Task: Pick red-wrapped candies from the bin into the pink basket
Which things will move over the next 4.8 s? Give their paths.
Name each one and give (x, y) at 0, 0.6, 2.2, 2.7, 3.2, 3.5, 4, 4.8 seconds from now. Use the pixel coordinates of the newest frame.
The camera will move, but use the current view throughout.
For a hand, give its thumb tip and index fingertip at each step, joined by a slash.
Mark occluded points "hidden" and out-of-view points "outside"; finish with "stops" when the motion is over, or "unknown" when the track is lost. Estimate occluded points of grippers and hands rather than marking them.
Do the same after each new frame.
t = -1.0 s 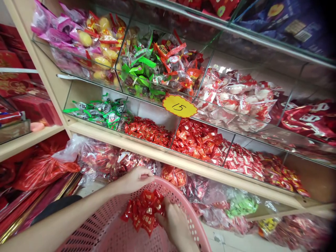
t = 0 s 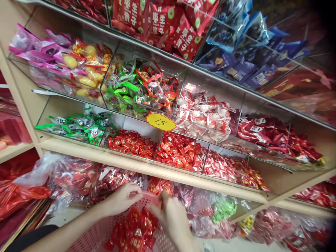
pink perforated plastic basket: (129, 230) (131, 228) hidden hidden outside (115, 250) (127, 240) (124, 240)
red-wrapped candy: hidden hidden hidden hidden (182, 225) (165, 208) (152, 200) (150, 202)
right hand: (152, 203)/(160, 200) (166, 148)/(169, 153) unknown

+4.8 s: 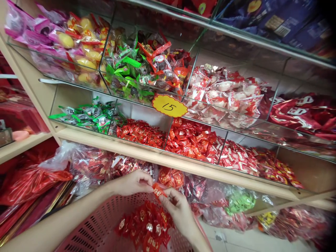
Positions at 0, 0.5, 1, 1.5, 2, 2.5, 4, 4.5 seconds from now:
pink perforated plastic basket: (134, 225) (133, 223) (132, 228) (131, 226) (133, 221) (137, 218) (132, 224) (130, 228)
red-wrapped candy: (159, 191) (154, 194) (155, 193) (158, 202) stops
red-wrapped candy: hidden hidden hidden hidden hidden (201, 141) (157, 185) (156, 186)
left hand: (154, 190)/(150, 194) (152, 187)/(151, 191) (152, 185)/(150, 189) (153, 184)/(151, 189) (153, 183)/(150, 189) (152, 184)/(151, 189) stops
right hand: (161, 196)/(161, 202) (159, 196)/(158, 205) (160, 195)/(161, 206) (167, 204)/(166, 214) (177, 183)/(174, 188) (202, 144)/(200, 146) (163, 182)/(162, 187) (161, 185)/(160, 182)

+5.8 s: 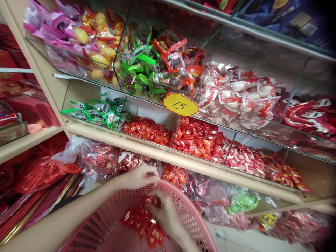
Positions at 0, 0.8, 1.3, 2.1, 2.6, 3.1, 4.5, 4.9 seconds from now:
pink perforated plastic basket: (138, 221) (143, 211) (139, 211) (140, 210) (137, 213) (140, 215) (135, 223) (136, 224)
red-wrapped candy: hidden hidden hidden (193, 135) (169, 167) (158, 181) (152, 198) (150, 200)
left hand: (159, 179)/(157, 184) (159, 177)/(169, 176) unknown
right hand: (149, 204)/(147, 198) (150, 204)/(144, 200) (189, 154)/(184, 147) (194, 135)/(190, 134) (177, 166)/(175, 165) (164, 180)/(162, 177) (154, 202)/(148, 194) (154, 203)/(149, 198)

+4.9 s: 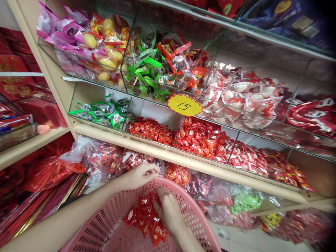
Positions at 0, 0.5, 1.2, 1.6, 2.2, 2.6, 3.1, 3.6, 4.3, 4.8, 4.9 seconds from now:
pink perforated plastic basket: (143, 220) (145, 215) (149, 209) (149, 209) (146, 215) (146, 218) (144, 217) (145, 216) (146, 220) stops
red-wrapped candy: hidden hidden (216, 143) (226, 143) (169, 178) (167, 182) (168, 182) (168, 184) (167, 188) stops
left hand: (158, 175)/(160, 177) (158, 175)/(161, 177) (160, 176)/(161, 179) (160, 175)/(161, 177) (162, 176)/(163, 178) (162, 178)/(164, 181) (162, 177)/(162, 182) (162, 177)/(160, 182) (163, 184)/(164, 188) (163, 186)/(165, 184) (163, 190)/(164, 188)
right hand: (159, 201)/(155, 197) (159, 196)/(156, 194) (214, 139)/(214, 145) (222, 142)/(218, 144) (176, 181)/(174, 184) (174, 183)/(171, 184) (175, 182)/(171, 183) (176, 182)/(172, 183) (166, 189)/(164, 189) (168, 188)/(165, 182) (168, 188)/(164, 182)

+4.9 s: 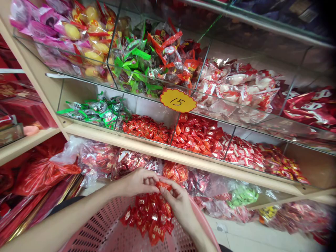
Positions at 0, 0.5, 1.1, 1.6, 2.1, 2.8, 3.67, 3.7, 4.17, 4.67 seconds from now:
pink perforated plastic basket: (141, 220) (140, 221) (142, 214) (141, 214) (141, 214) (137, 219) (138, 223) (138, 224) (136, 228) (137, 228)
red-wrapped candy: (163, 185) (162, 187) (164, 193) (165, 198) (165, 198) hidden hidden hidden hidden hidden
red-wrapped candy: hidden hidden hidden hidden (212, 144) (159, 175) (163, 182) (163, 183) (165, 180) (179, 196)
left hand: (158, 189)/(159, 187) (153, 173)/(159, 173) (152, 174)/(158, 176) (152, 175)/(156, 178) (153, 174)/(156, 178) (158, 178)/(155, 184) (160, 183)/(156, 193) (160, 183)/(156, 193) (160, 183)/(157, 193) (157, 178)/(158, 183)
right hand: (163, 187)/(159, 180) (164, 193)/(160, 182) (153, 207)/(151, 208) (191, 157)/(191, 156) (215, 139)/(212, 140) (168, 175)/(167, 175) (171, 176)/(168, 178) (170, 177)/(167, 177) (162, 182)/(159, 182) (174, 203)/(177, 199)

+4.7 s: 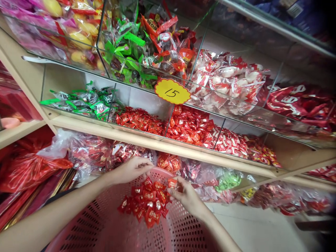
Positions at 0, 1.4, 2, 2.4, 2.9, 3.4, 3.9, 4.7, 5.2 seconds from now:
pink perforated plastic basket: (134, 213) (130, 209) (137, 204) (137, 203) (137, 201) (135, 203) (136, 205) (134, 208) (134, 213)
red-wrapped candy: hidden hidden (195, 137) (196, 136) (202, 137) (158, 164) (155, 171) (154, 171) (155, 173)
left hand: (152, 168)/(153, 173) (149, 166)/(151, 172) (148, 162)/(151, 166) (148, 163)/(151, 167) (148, 163)/(151, 166) (152, 162)/(155, 163) (152, 167)/(153, 169) (153, 171)/(153, 172) (152, 168)/(149, 175)

